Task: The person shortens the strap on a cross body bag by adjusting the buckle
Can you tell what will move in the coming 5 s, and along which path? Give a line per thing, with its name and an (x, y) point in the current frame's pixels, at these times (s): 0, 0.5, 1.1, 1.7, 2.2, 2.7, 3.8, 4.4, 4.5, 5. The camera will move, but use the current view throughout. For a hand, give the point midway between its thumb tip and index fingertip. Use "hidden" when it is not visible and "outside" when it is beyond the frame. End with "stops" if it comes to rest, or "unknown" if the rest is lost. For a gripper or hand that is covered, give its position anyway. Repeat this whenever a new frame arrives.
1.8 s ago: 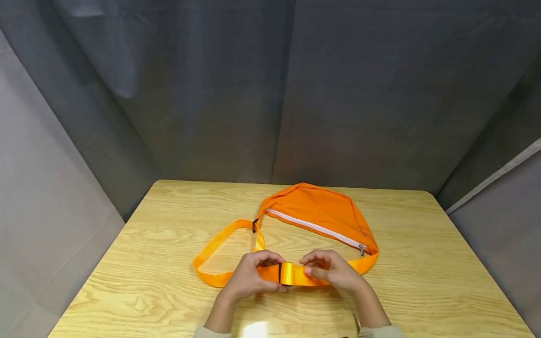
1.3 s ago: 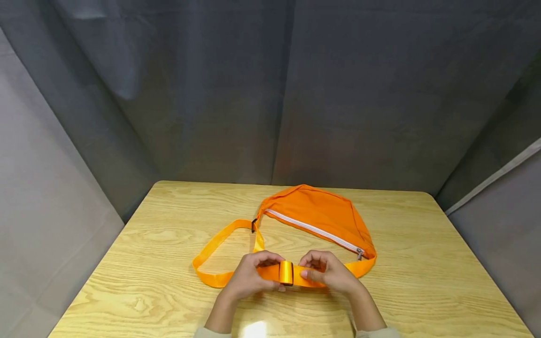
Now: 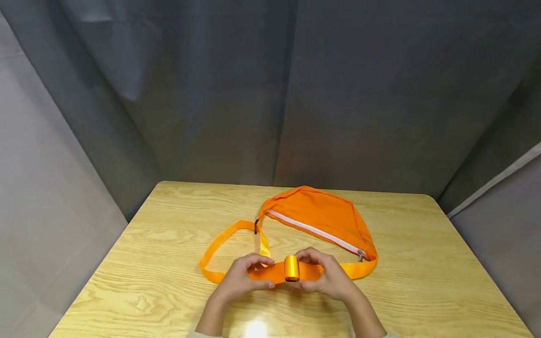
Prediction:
left hand: (282, 270) (285, 269) (285, 267) (281, 271) (276, 273) (261, 269) (277, 265) (286, 265) (289, 264) (284, 262)
right hand: (301, 269) (303, 266) (305, 265) (307, 266) (307, 265) (314, 266) stops

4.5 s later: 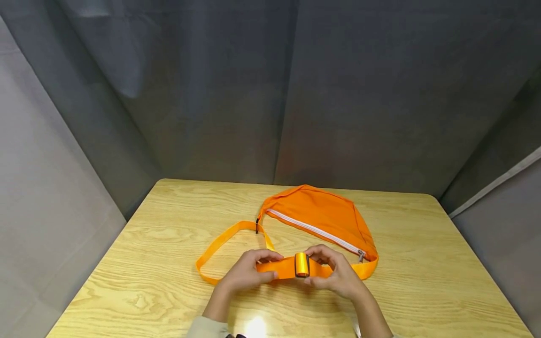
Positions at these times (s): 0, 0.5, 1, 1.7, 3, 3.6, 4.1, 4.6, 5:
left hand: (288, 264) (283, 262) (288, 262) (283, 263) (295, 268) stops

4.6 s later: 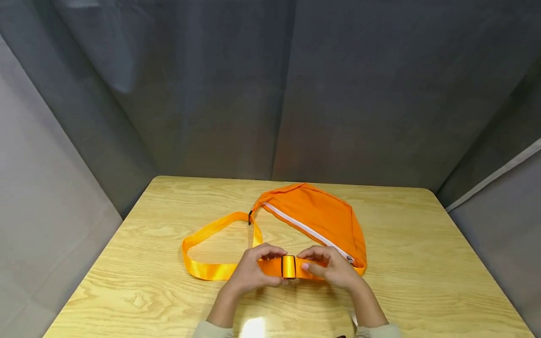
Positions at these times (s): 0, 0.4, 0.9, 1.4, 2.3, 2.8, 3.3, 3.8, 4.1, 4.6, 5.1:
left hand: (294, 266) (296, 266) (297, 265) (297, 262) (285, 262) (284, 262) (286, 261) (286, 261) (275, 260) (289, 260) (283, 260)

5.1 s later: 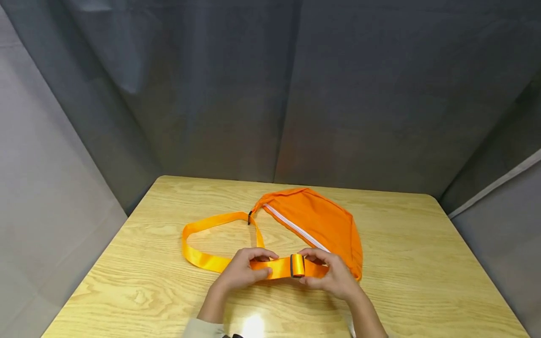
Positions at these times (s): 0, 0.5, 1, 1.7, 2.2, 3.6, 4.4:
left hand: (283, 262) (285, 261) (279, 259) (299, 266) stops
right hand: (306, 265) (308, 265) (310, 264) (312, 262) (323, 267) (322, 264) (308, 267)

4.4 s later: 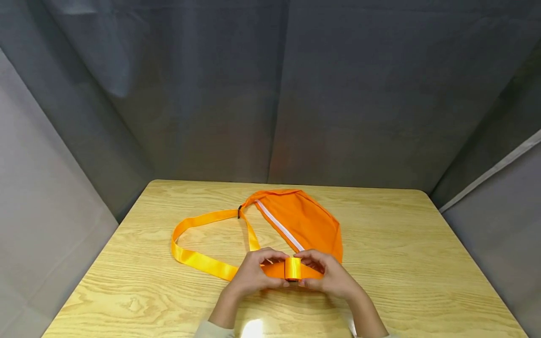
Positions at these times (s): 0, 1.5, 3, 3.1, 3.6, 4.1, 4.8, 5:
left hand: (296, 268) (286, 266) (273, 266) (275, 266) (289, 263) (277, 264) stops

